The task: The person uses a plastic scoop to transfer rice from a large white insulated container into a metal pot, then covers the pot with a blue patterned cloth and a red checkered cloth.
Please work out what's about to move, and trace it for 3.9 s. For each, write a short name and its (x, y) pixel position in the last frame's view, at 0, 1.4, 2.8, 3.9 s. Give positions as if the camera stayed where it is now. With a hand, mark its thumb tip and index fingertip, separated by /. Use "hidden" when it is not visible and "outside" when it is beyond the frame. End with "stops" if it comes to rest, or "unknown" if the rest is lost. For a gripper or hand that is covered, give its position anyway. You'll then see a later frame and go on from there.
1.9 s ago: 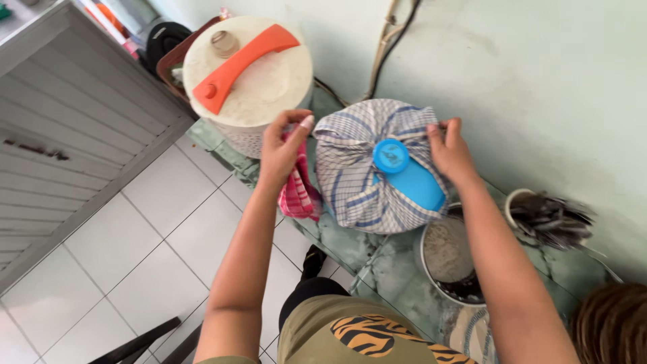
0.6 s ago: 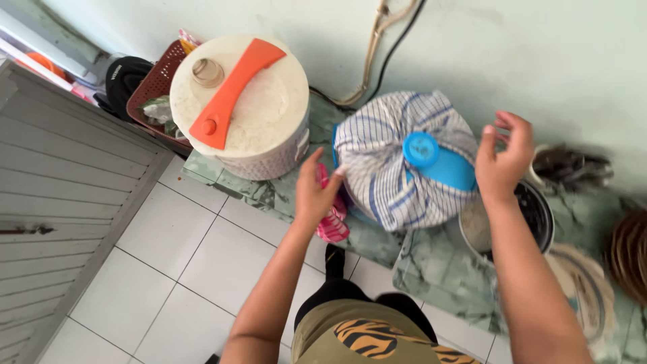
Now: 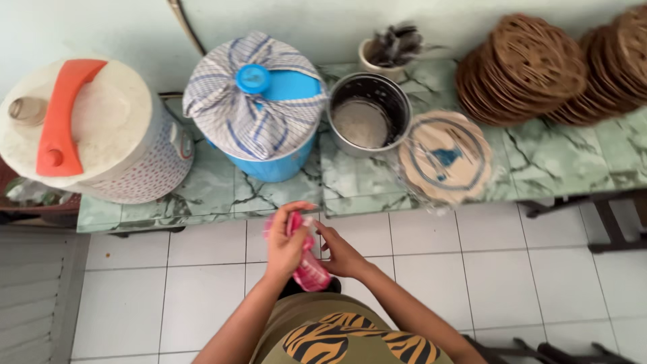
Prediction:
red-pink checkered cloth: (305, 259) (185, 301) (253, 251) (321, 240)
left hand: (306, 227)/(303, 205) (214, 271)/(216, 261) (187, 251)/(228, 235) (280, 247)/(271, 231)
right hand: (317, 261)/(314, 223) (223, 287)/(216, 265) (307, 231)/(308, 220) (361, 222)/(363, 212)

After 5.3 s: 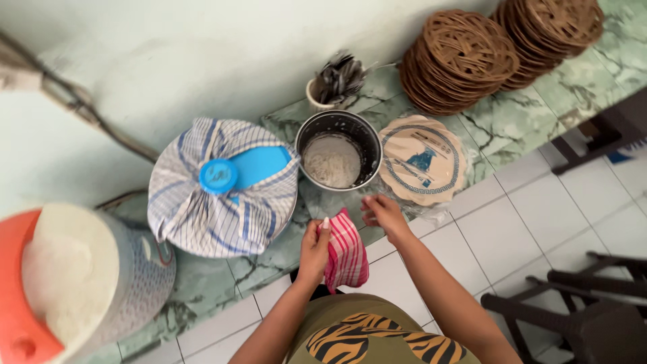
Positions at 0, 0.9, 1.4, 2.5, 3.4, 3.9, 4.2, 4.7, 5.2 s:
red-pink checkered cloth: (345, 253) (380, 226) (374, 200) (362, 204) (349, 215) (362, 225) (351, 237) (299, 301) outside
left hand: (327, 224)/(331, 228) (393, 219)/(395, 223) (368, 221)/(368, 216) (357, 239)/(348, 220) (325, 229)/(321, 213) (327, 250)/(323, 221) (325, 248)/(319, 215) (257, 322)/(217, 317) outside
right hand: (369, 199)/(364, 203) (390, 214)/(373, 217) (384, 195)/(375, 194) (366, 175)/(366, 182) (366, 198)/(363, 199) (419, 200)/(395, 210) (368, 247)/(363, 244) (336, 251)/(329, 240) (239, 344)/(217, 324)

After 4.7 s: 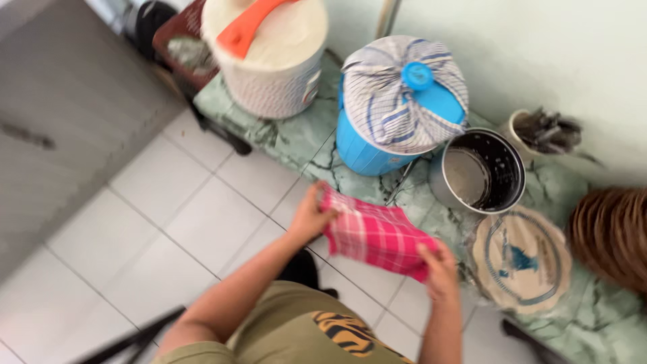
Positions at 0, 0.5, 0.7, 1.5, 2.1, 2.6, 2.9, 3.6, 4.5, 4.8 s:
red-pink checkered cloth: (377, 236) (311, 206) (299, 185) (387, 106) (402, 157) stops
grey plaid rag: hidden (213, 47) (213, 47) (213, 47) (213, 47) (213, 47) (213, 47) (211, 37) (154, 63) (154, 92)
left hand: (338, 210)/(326, 179) (258, 206)/(258, 176) (243, 170)/(246, 157) (317, 42)/(316, 22) (120, 83)/(122, 80) (61, 75)/(66, 77) (27, 50)/(40, 55) (66, 17)/(76, 22) (141, 36)/(135, 45) (164, 71)/(186, 98)
right hand: (422, 250)/(425, 240) (327, 202)/(332, 179) (315, 182)/(323, 172) (378, 45)/(385, 34) (145, 24)/(147, 23) (144, 63)/(150, 61) (182, 44)/(191, 42) (196, 37)/(201, 40) (114, 1)/(139, 3) (87, 44)/(120, 26)

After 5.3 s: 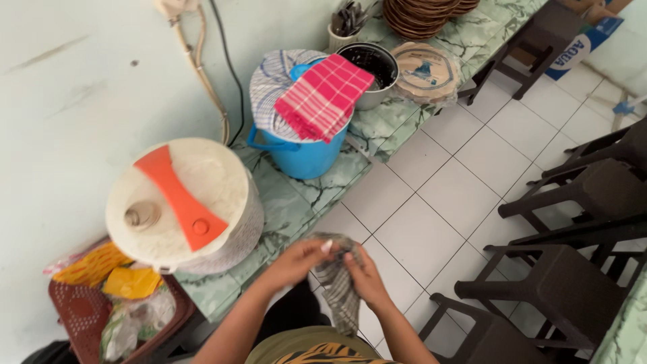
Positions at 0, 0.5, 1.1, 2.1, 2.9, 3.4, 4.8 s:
grey plaid rag: (340, 278) (409, 191) (345, 154) (345, 170) (392, 145) (314, 211) (244, 145)
left hand: (325, 246)/(336, 247) (351, 101)/(346, 81) (352, 89)/(350, 68) (363, 87)/(360, 64) (400, 167)/(400, 124) (310, 206)/(303, 192) (260, 149)/(250, 144)
right hand: (347, 254)/(342, 240) (435, 175)/(422, 170) (352, 115)/(342, 113) (350, 155)/(345, 156) (397, 141)/(393, 139) (378, 125)/(374, 121) (310, 108)/(311, 84)

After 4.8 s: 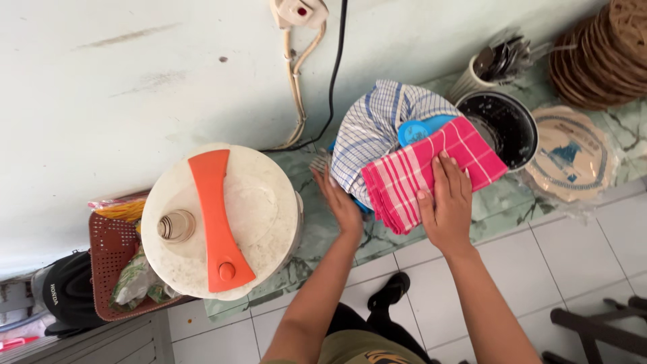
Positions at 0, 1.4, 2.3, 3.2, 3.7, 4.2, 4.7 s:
grey plaid rag: (320, 168) (365, 227) (328, 326) outside (148, 333) (135, 301) (135, 327)
left hand: (336, 183)/(328, 169) (366, 221)/(370, 219) (308, 335)/(303, 322) outside outside outside outside
right hand: (421, 190)/(436, 159) (423, 220)/(442, 197) (341, 309)/(329, 295) (226, 310)/(226, 314) (136, 307)/(142, 294) (160, 294)/(173, 294) outside

